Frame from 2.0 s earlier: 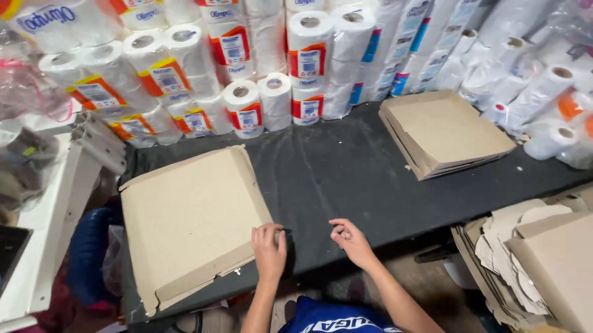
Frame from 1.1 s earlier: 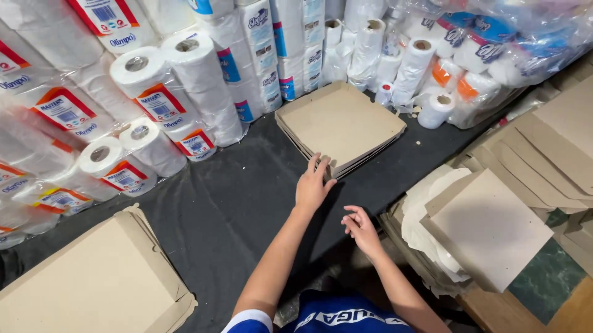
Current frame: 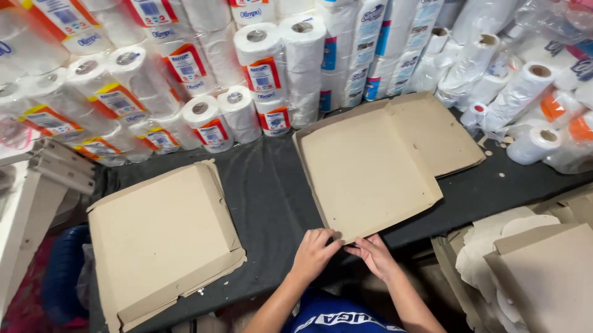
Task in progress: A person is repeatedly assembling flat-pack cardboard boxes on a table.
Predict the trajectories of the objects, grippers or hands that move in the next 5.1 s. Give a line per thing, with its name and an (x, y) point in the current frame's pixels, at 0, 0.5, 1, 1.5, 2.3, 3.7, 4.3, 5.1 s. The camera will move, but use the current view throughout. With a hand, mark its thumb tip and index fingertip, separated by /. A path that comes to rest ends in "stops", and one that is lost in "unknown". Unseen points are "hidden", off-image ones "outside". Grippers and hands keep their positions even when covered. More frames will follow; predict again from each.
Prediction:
brown cardboard box tray: (366, 173) (271, 207) (253, 215) (258, 205) (274, 210) (268, 210) (294, 198) (296, 201)
left hand: (336, 242)/(339, 242) (288, 273)/(292, 272) (290, 277)/(283, 268) (263, 255)/(257, 258) (280, 278)/(282, 276) (285, 257)/(279, 261) (275, 267)/(274, 267) (273, 273)/(276, 272)
right hand: (355, 239)/(350, 228) (315, 258)/(306, 242) (307, 248)/(298, 240) (329, 230)/(310, 229) (319, 230)/(312, 227) (313, 264)/(298, 247) (339, 226)/(330, 222) (310, 244)/(312, 233)

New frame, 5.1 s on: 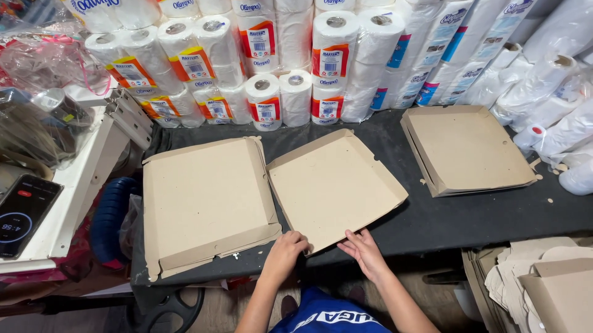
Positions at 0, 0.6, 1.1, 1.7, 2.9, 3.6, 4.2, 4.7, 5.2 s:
brown cardboard box tray: (335, 190) (340, 196) (311, 193) (330, 193) (339, 199) (322, 211) (303, 207) (295, 188) (231, 179)
left hand: (306, 253)/(308, 253) (303, 244)/(306, 233) (307, 238)/(303, 239) (316, 244)/(313, 244) (299, 246)/(306, 240) (259, 244)/(265, 245) (233, 248)/(224, 241) (231, 240)/(225, 235) (189, 248)/(177, 250)
right hand: (347, 232)/(348, 223) (369, 237)/(368, 229) (372, 246)/(350, 228) (358, 234)/(342, 228) (384, 229)/(387, 236) (358, 219)/(357, 207) (336, 208)/(344, 190) (326, 206)/(335, 186) (309, 197)/(307, 195)

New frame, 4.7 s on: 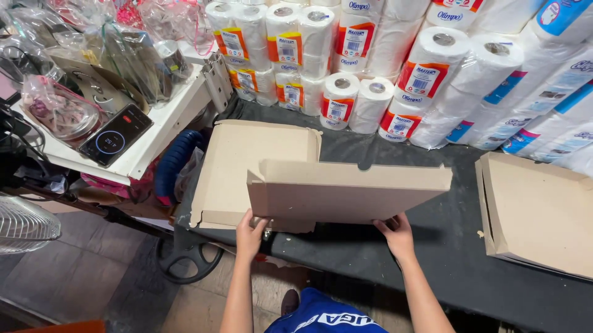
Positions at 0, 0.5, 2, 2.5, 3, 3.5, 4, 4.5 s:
brown cardboard box tray: (345, 192) (288, 164) (257, 174) (261, 172) (260, 173) (261, 176) (263, 176) (261, 181)
left hand: (270, 219)/(267, 212) (233, 212)/(223, 209) (210, 202)/(204, 190) (216, 193)/(212, 181) (212, 199)/(206, 190) (210, 205)/(204, 196) (216, 203)/(209, 195) (214, 213)/(208, 206)
right hand: (370, 221)/(385, 205) (356, 206)/(353, 203) (304, 205)/(311, 195) (305, 203)/(316, 190) (304, 207)/(314, 192) (313, 211)/(316, 198) (308, 209)/(313, 196) (309, 218)/(313, 204)

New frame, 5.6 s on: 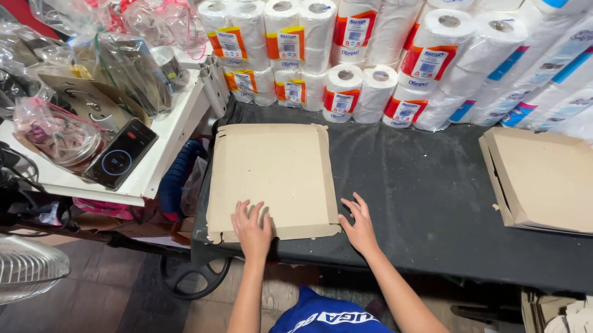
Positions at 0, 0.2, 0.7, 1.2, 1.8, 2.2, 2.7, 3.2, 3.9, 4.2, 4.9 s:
brown cardboard box tray: (547, 180) (547, 180) (547, 180) (547, 180) (538, 181) (490, 185) (380, 181) (321, 194) (338, 198) (342, 193) (362, 198)
left hand: (266, 216)/(263, 204) (305, 218)/(304, 209) (379, 216)/(378, 214) (468, 230)/(468, 224) (481, 241)/(485, 234) (448, 239)/(456, 231) (410, 245)/(417, 240) (367, 251)/(364, 253) (332, 258)/(333, 250) (335, 249)/(332, 249) (352, 268)/(360, 270)
right hand: (340, 216)/(341, 200) (355, 219)/(356, 206) (422, 225)/(423, 216) (505, 235)/(516, 227) (520, 218)/(526, 216) (495, 235)/(497, 235) (420, 250)/(415, 245) (376, 251)/(377, 237) (406, 245)/(400, 234) (396, 241)/(392, 234) (400, 243)/(395, 238)

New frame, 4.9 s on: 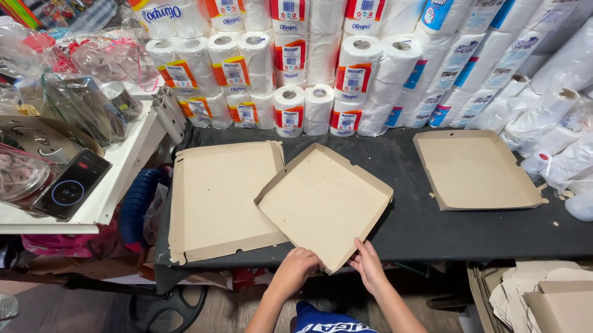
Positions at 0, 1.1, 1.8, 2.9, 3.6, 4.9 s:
brown cardboard box tray: (323, 205) (318, 205) (291, 218) (310, 210) (308, 208) (301, 209)
left hand: (315, 269)/(321, 269) (312, 251)/(307, 251) (326, 271)/(324, 260) (302, 276)/(297, 279) (296, 267)/(294, 274) (289, 255)/(280, 253)
right hand: (356, 240)/(352, 236) (362, 235)/(353, 231) (335, 247)/(333, 244) (367, 227)/(360, 224) (346, 236)/(342, 230) (350, 235)/(339, 232)

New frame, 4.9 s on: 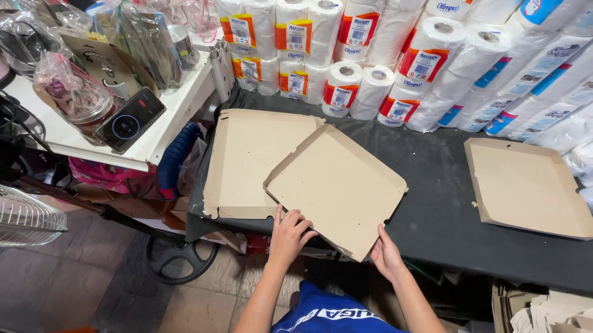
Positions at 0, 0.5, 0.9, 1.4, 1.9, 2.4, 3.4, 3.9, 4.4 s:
brown cardboard box tray: (337, 190) (335, 193) (345, 186) (346, 181) (347, 178) (348, 180) (355, 191) (343, 198) (342, 198)
left hand: (317, 233)/(309, 228) (336, 240)/(328, 241) (287, 237)/(303, 224) (301, 236)/(304, 234) (318, 241)/(323, 239) (319, 241)/(325, 239) (307, 215)/(311, 217) (299, 215)/(300, 219) (265, 219)/(274, 220)
right hand: (379, 226)/(366, 221) (340, 244)/(327, 243) (361, 243)/(354, 238) (369, 228)/(363, 227) (340, 236)/(342, 227) (343, 237)/(344, 230) (371, 249)/(371, 233) (377, 258)/(368, 242) (360, 233)/(358, 222)

